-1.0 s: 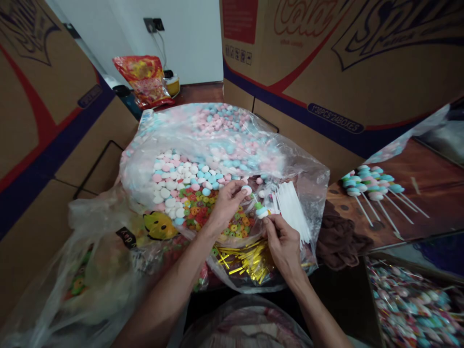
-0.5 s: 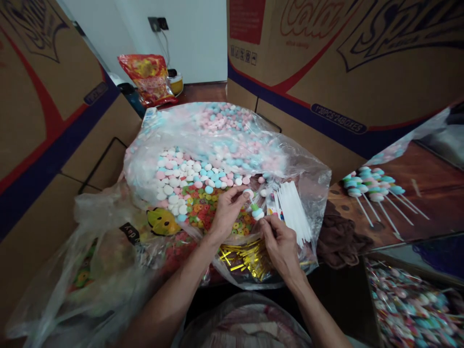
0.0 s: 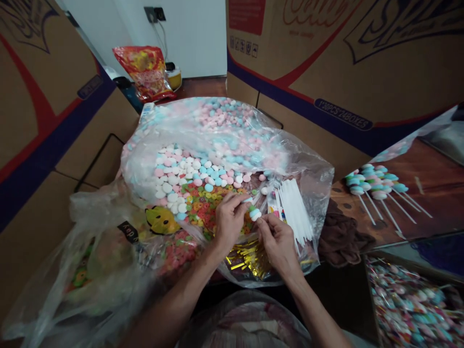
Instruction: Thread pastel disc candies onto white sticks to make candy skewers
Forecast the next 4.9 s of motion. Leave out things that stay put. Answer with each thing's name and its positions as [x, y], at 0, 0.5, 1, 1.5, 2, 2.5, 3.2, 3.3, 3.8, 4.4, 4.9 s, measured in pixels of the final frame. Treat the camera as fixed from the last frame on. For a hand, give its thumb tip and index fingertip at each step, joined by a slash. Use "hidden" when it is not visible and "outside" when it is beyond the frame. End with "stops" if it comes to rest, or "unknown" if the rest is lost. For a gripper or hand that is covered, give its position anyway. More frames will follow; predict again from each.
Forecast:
white stick skewer with green rings: [255, 215] [257, 211] [269, 210] [272, 209] [263, 210] [261, 211] [268, 202] [266, 204] stops
white disc candy: [249, 202] [254, 203] [265, 201] [269, 200] [257, 199] [256, 202] [265, 196] stops
green ring candy: hidden hidden hidden hidden [251, 192] [253, 197] [262, 190] stops
left hand: [248, 201]/[253, 196] [250, 202]/[256, 196] [243, 190]/[246, 192] [257, 191]/[261, 189] [256, 189]/[255, 188] [255, 194]/[253, 193] [241, 182]/[248, 180] [237, 180]/[244, 179] [242, 177]/[248, 173] [244, 179]/[253, 174] [247, 183]/[252, 176]
right hand: [258, 219]/[259, 231] [260, 213]/[260, 227] [272, 217]/[269, 226] [275, 218]/[271, 223] [269, 221]/[264, 219] [267, 222]/[262, 226] [272, 210]/[269, 218] [270, 212]/[268, 222] stops

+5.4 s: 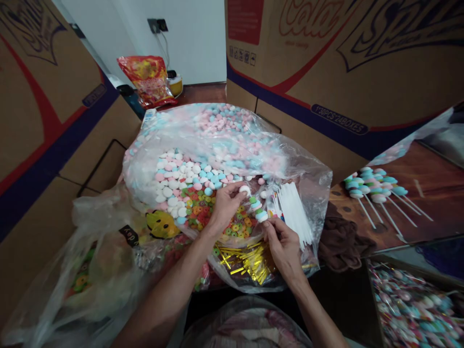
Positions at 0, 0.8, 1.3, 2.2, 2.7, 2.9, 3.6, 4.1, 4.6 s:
white stick skewer with green rings: [260, 214] [258, 212] [259, 213] [347, 200] [363, 193] hidden hidden hidden hidden
white stick skewer with orange rings: hidden hidden hidden hidden hidden hidden [283, 230] [276, 216] [268, 212]
white disc candy: [256, 206] [255, 205] [256, 207] [343, 190] hidden hidden hidden hidden hidden
green ring candy: [253, 200] [252, 200] [255, 202] [341, 184] hidden hidden hidden hidden hidden
white disc candy: [245, 190] [248, 193] [253, 198] [339, 178] hidden hidden hidden hidden hidden
left hand: [249, 192]/[247, 185] [248, 191]/[250, 185] [250, 198]/[256, 193] [251, 180]/[253, 177] [245, 185]/[249, 183] [244, 185]/[249, 184] [263, 184]/[269, 186] [263, 195]/[258, 194] [263, 202]/[259, 201]
right hand: [266, 222]/[263, 231] [264, 222]/[264, 232] [264, 220]/[264, 231] [355, 214]/[343, 215] [380, 194]/[378, 193] [331, 204]/[324, 201] [290, 218]/[285, 215] [277, 214]/[273, 219] [270, 215]/[265, 216]

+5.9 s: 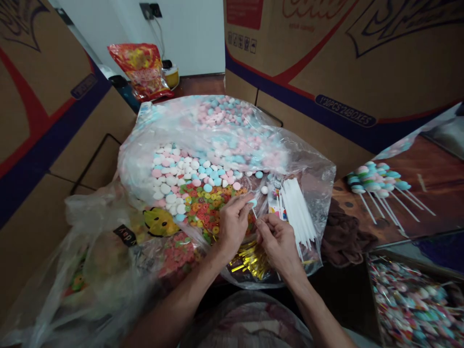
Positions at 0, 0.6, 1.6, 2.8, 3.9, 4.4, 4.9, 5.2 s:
white stick skewer with orange rings: [255, 215] [266, 207] [252, 214] [254, 213] [267, 207] [273, 204] stops
blue and pink disc candy: [252, 202] [266, 204] [252, 212] [253, 211] [267, 206] [273, 204] stops
orange ring candy: hidden hidden [244, 198] [247, 202] [265, 199] [271, 197] stops
left hand: [248, 203]/[256, 195] [237, 194]/[245, 193] [247, 194]/[239, 193] [250, 196]/[245, 194] [237, 184]/[243, 187] [262, 180]/[265, 185] [253, 196]/[252, 198] [250, 195]/[249, 197]
right hand: [257, 219]/[259, 231] [265, 209]/[267, 219] [257, 221]/[254, 228] [258, 219]/[256, 227] [268, 213]/[269, 226] [274, 213]/[270, 222] stops

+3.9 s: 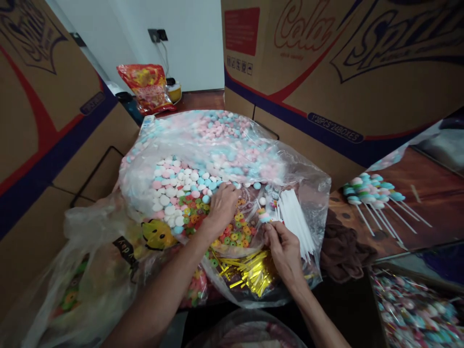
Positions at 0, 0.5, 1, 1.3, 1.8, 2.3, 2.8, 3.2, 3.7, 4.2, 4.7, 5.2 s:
white stick skewer with orange rings: [265, 218] [272, 216] [275, 215] [273, 215] [270, 217] [262, 219] [254, 223] [254, 224] [252, 224] [254, 222] [272, 219] [269, 220]
blue and pink disc candy: [265, 217] [272, 216] [275, 215] [273, 215] [270, 216] [262, 219] [254, 223] [254, 224] [252, 224] [254, 222] [272, 220] [270, 222]
orange ring candy: [263, 211] [269, 208] [273, 207] [271, 207] [268, 208] [259, 212] [250, 216] [250, 217] [249, 216] [252, 217] [271, 214] [268, 215]
pink and blue disc candy: hidden hidden [251, 210] [248, 208] [248, 216] [242, 205] [240, 201] [242, 204] [246, 208] [251, 213] [269, 209] [266, 209]
left hand: [236, 195]/[241, 198] [260, 191]/[263, 196] [251, 207]/[251, 209] [249, 206]/[247, 208] [249, 216]/[249, 218] [246, 206]/[244, 198] [244, 204]/[243, 193] [244, 206]/[244, 197] [243, 209]/[250, 202] [244, 211]/[252, 203] [250, 204]/[254, 207] [243, 200]/[246, 203]
right hand: [267, 225]/[267, 238] [273, 224]/[269, 234] [275, 224]/[272, 236] [274, 224]/[271, 235] [272, 225]/[269, 235] [265, 228]/[262, 237] [258, 234]/[253, 237] [258, 232]/[255, 241] [255, 230]/[258, 244] [256, 225]/[258, 240] [274, 225]/[274, 239] [272, 227]/[273, 240]

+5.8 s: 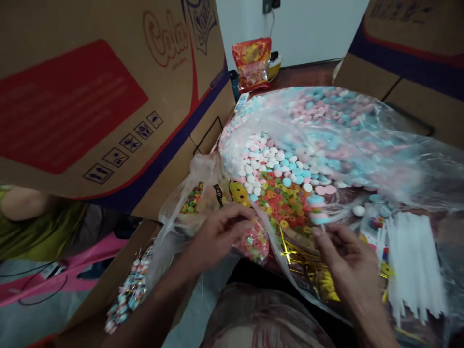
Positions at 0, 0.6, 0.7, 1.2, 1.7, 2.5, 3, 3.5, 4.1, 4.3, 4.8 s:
white stick skewer with orange rings: [318, 215] [234, 197] [234, 197] [234, 199] [276, 195] [285, 189] [263, 193] [269, 189] [260, 196] [244, 187] [256, 189]
blue and pink disc candy: [318, 217] [234, 198] [235, 198] [235, 201] [277, 197] [286, 191] [264, 195] [269, 191] [260, 198] [244, 190] [256, 191]
orange ring candy: [317, 209] hidden hidden hidden [274, 189] [283, 183] [261, 187] [267, 183] [261, 191] [244, 182] [255, 183]
pink and blue disc candy: [315, 201] [229, 189] [230, 189] [230, 190] [271, 181] [281, 175] [258, 179] [266, 175] [262, 184] [244, 175] [255, 176]
small clear bag of red gummies: [253, 242] [230, 238] [229, 237] [232, 238] [247, 239] [258, 238] [256, 233] [257, 235] [240, 231] [229, 218] [231, 215]
left hand: [252, 221]/[257, 222] [214, 224]/[220, 227] [213, 224]/[219, 226] [227, 228]/[235, 228] [239, 224]/[250, 207] [243, 193]/[235, 207] [252, 245]/[253, 252] [245, 235]/[241, 240] [219, 210]/[219, 213] [219, 204]/[217, 204] [217, 197]/[215, 196]
right hand: [311, 228]/[315, 232] [230, 212]/[233, 210] [229, 212]/[235, 209] [231, 215]/[236, 213] [269, 214]/[279, 210] [278, 206]/[286, 206] [262, 209]/[270, 210] [260, 205]/[270, 204] [258, 209]/[257, 211] [243, 202]/[240, 201] [256, 204]/[252, 208]

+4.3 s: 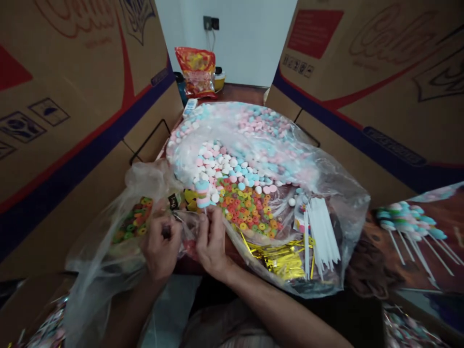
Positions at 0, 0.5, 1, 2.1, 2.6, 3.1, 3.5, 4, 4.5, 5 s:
white stick skewer with orange rings: [204, 199] [217, 199] [317, 218] [280, 205] [173, 208] [213, 201] [292, 214] [286, 219] [285, 219] [278, 219]
blue and pink disc candy: [204, 202] [217, 202] [318, 220] [281, 207] [177, 210] [216, 203] [293, 216] [288, 221] [287, 221] [280, 221]
orange ring candy: [203, 194] [216, 194] hidden [279, 200] [165, 205] [208, 197] [290, 209] [284, 215] [283, 214] [275, 215]
pink and blue disc candy: [202, 187] [215, 186] [319, 205] [276, 192] [153, 201] [201, 190] [287, 202] [281, 209] [279, 208] [271, 209]
small clear bag of red gummies: [188, 237] [191, 233] [197, 236] stops
left hand: [174, 223]/[172, 225] [171, 216]/[168, 215] [276, 222]/[277, 226] [284, 211]/[279, 223] unknown
right hand: [204, 216]/[200, 216] [218, 216]/[215, 221] [323, 232]/[316, 232] [278, 221]/[281, 217] [198, 219]/[187, 222] [231, 214]/[223, 215] [299, 224]/[293, 229] [294, 230]/[287, 232] [293, 230]/[285, 229] [286, 229]/[279, 230]

